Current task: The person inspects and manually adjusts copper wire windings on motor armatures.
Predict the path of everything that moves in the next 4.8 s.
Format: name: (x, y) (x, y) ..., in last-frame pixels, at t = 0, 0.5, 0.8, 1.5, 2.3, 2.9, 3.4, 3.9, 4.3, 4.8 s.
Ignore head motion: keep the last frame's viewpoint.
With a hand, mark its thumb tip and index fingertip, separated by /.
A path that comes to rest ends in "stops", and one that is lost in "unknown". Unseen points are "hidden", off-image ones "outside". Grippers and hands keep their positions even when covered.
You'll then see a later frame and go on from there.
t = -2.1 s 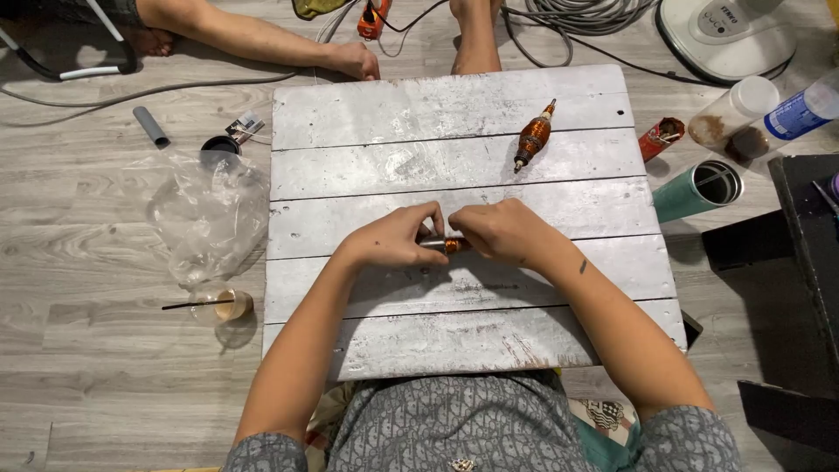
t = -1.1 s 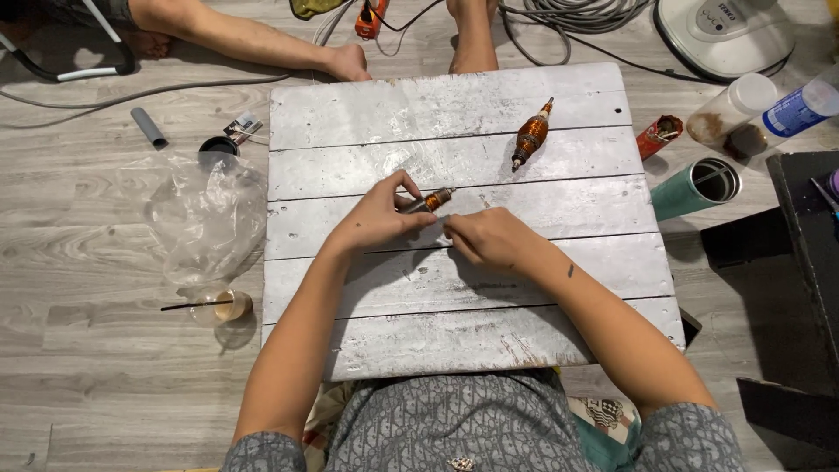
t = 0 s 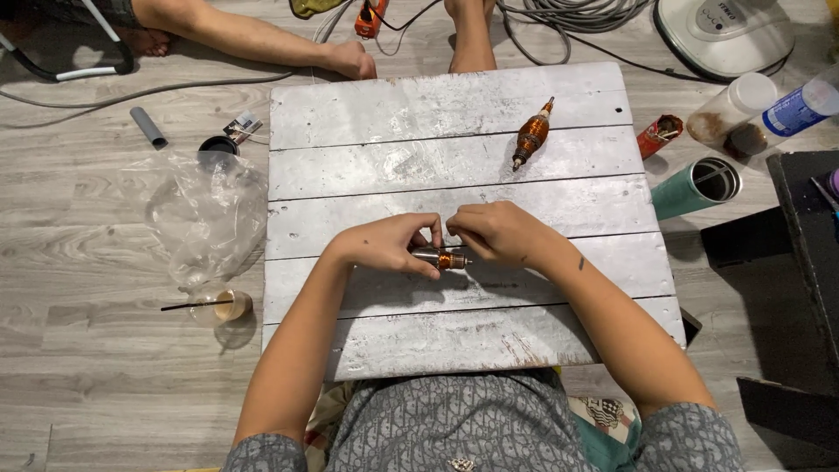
small dark armature with copper windings: (435, 258) (430, 204) (434, 252) (434, 251) (435, 246) (434, 248) (429, 206) (431, 218) (443, 240) (443, 226)
left hand: (437, 278)/(431, 249) (439, 223)/(425, 198) (439, 264)/(432, 243) (438, 266)/(433, 246) (444, 263)/(435, 245) (438, 264)/(433, 239) (438, 226)/(421, 200) (442, 237)/(427, 213) (451, 260)/(448, 233) (458, 246)/(446, 222)
right hand: (459, 227)/(458, 235) (462, 220)/(465, 234) (458, 224)/(457, 232) (458, 220)/(457, 224) (457, 227)/(460, 234) (457, 222)/(457, 227) (460, 225)/(458, 228) (461, 224)/(462, 228) (470, 218)/(460, 222) (472, 212)/(471, 214)

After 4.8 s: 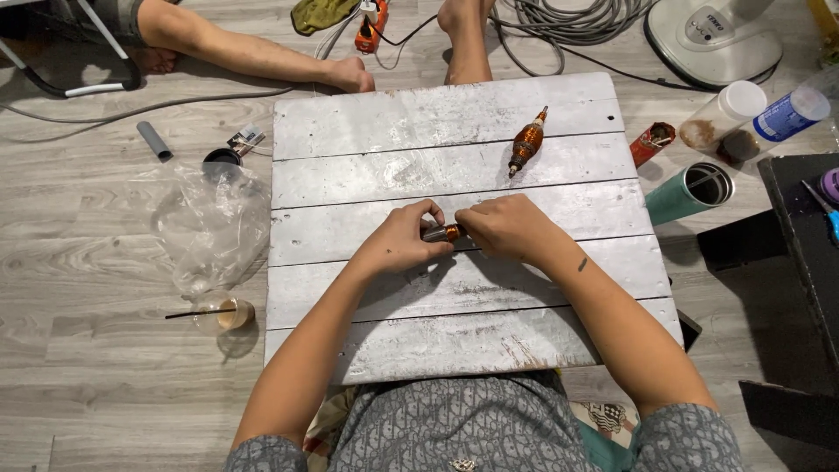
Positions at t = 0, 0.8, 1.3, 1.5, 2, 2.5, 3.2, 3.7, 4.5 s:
small dark armature with copper windings: (439, 233) (405, 178) (389, 167) (391, 168) (392, 170) (435, 212) (429, 178) (432, 182) (428, 200)
left hand: (453, 252)/(441, 229) (412, 175)/(411, 177) (407, 171)/(387, 157) (409, 170)/(388, 157) (408, 176)/(399, 168) (452, 225)/(450, 208) (440, 190)/(430, 191) (442, 197)/(440, 182) (435, 213)/(427, 202)
right hand: (466, 219)/(466, 221) (471, 202)/(456, 190) (465, 212)/(454, 209) (462, 216)/(450, 213) (458, 213)/(453, 217) (466, 182)/(461, 195) (463, 176)/(456, 175) (463, 176)/(466, 190) (464, 213)/(457, 211)

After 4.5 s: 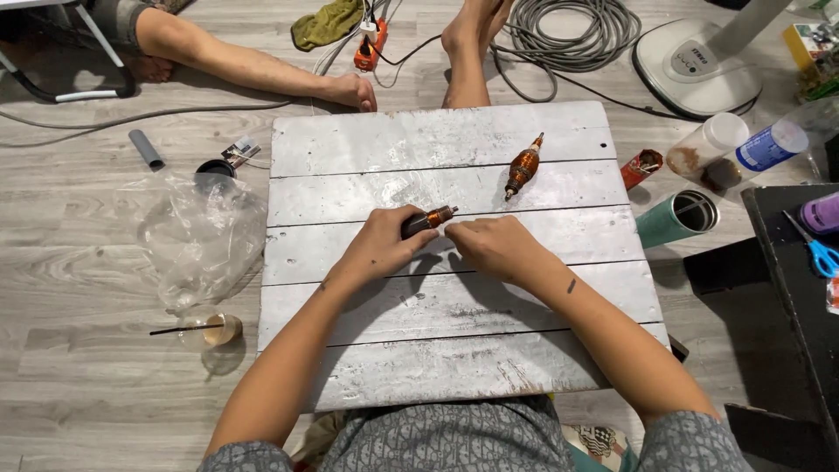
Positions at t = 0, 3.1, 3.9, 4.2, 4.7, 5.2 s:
small dark armature with copper windings: (425, 222) (418, 210) (422, 217) (428, 223) (436, 252) (429, 226)
left hand: (431, 235)/(424, 223) (422, 201)/(425, 221) (435, 214)/(423, 240) (441, 222)/(433, 235) (442, 261)/(432, 258) (433, 232)/(427, 248)

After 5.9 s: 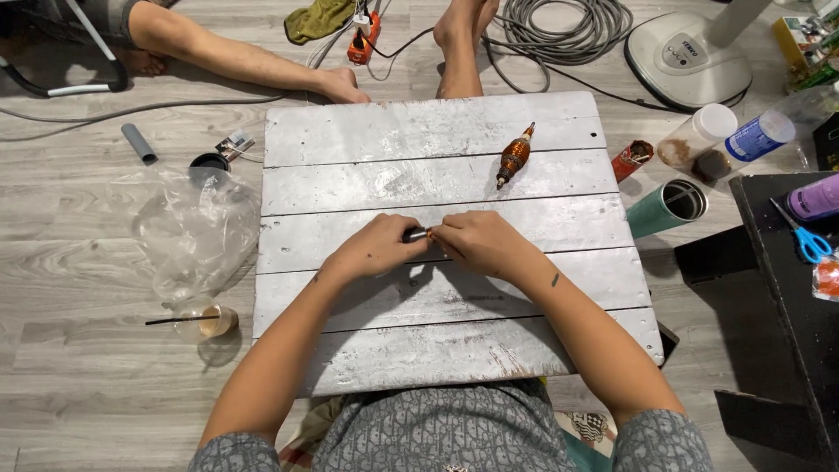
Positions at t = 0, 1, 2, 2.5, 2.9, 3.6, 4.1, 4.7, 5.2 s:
small dark armature with copper windings: (421, 235) (419, 229) (418, 222) (425, 241) (420, 219) (430, 243) (385, 190) (176, 270) (170, 281)
left hand: (429, 245)/(415, 250) (419, 239)/(409, 248) (426, 234)/(414, 235) (427, 252)/(423, 251) (430, 230)/(415, 231) (441, 254)/(425, 254) (401, 196)/(396, 208) (171, 261)/(195, 259) (163, 273)/(189, 268)
right hand: (439, 232)/(441, 235) (446, 230)/(445, 231) (446, 233)/(445, 235) (458, 226)/(451, 229) (451, 232)/(451, 237) (454, 218)/(457, 222) (412, 206)/(411, 202) (553, 170)/(551, 154) (510, 199)/(510, 176)

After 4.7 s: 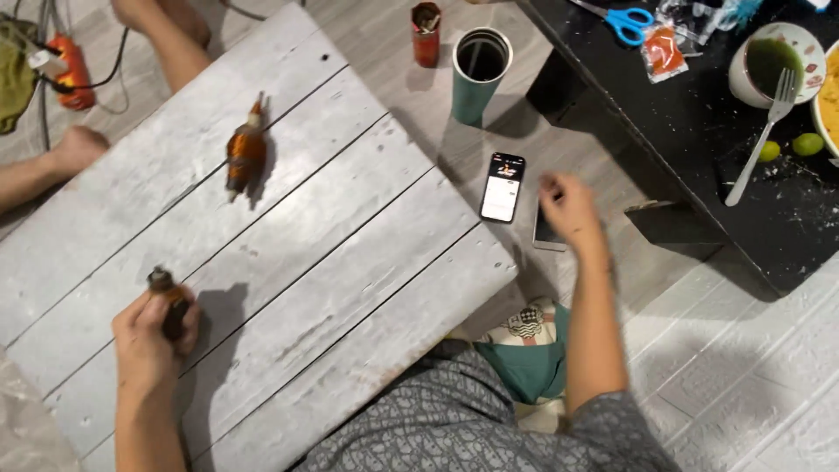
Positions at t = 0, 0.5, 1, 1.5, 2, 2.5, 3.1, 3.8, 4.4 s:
small dark armature with copper windings: (169, 307) (164, 317) (175, 323) (165, 338) (170, 334) (176, 327) (358, 235) (397, 246) (424, 278)
large copper-wound armature: (245, 153) (245, 153) (245, 153) (245, 153) (245, 153) (245, 153) (452, 155) (478, 152) (478, 152)
black smartphone with lit screen: (502, 187) (498, 187) (487, 190) (477, 193) (478, 194) (475, 194) hidden hidden hidden
left hand: (163, 299)/(188, 294) (157, 310)/(182, 303) (175, 312)/(195, 310) (163, 329)/(184, 325) (168, 324)/(188, 322) (175, 319)/(194, 313) (369, 237)/(373, 244) (408, 248)/(401, 268) (428, 296)/(414, 285)
right hand: (545, 192)/(543, 177) (505, 218)/(504, 195) (470, 219)/(498, 191) (460, 223)/(482, 202) (461, 224)/(492, 196) (460, 224)/(491, 192) (553, 224)/(561, 193) (421, 252)/(416, 257) (445, 257)/(439, 261)

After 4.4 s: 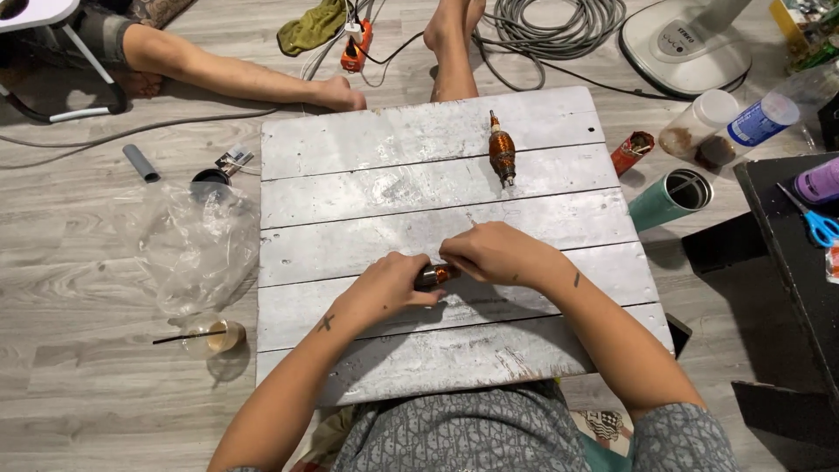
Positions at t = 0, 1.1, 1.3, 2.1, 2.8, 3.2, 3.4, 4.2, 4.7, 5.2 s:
small dark armature with copper windings: (433, 275) (423, 253) (420, 238) (428, 261) (420, 251) (430, 262) (424, 256) (430, 271) (414, 231) (421, 269)
left hand: (438, 294)/(422, 282) (426, 271)/(420, 256) (421, 255)/(413, 244) (427, 279)/(426, 261) (423, 271)/(424, 254) (430, 282)/(426, 267) (426, 273)/(422, 260) (426, 290)/(429, 279) (418, 251)/(415, 242) (416, 288)/(410, 269)
right hand: (455, 253)/(449, 257) (444, 244)/(446, 248) (443, 244)/(445, 247) (441, 239)/(447, 247) (447, 248)/(446, 250) (440, 242)/(447, 247) (436, 250)/(446, 253) (446, 233)/(449, 236) (441, 245)/(443, 248) (446, 246)/(450, 250)

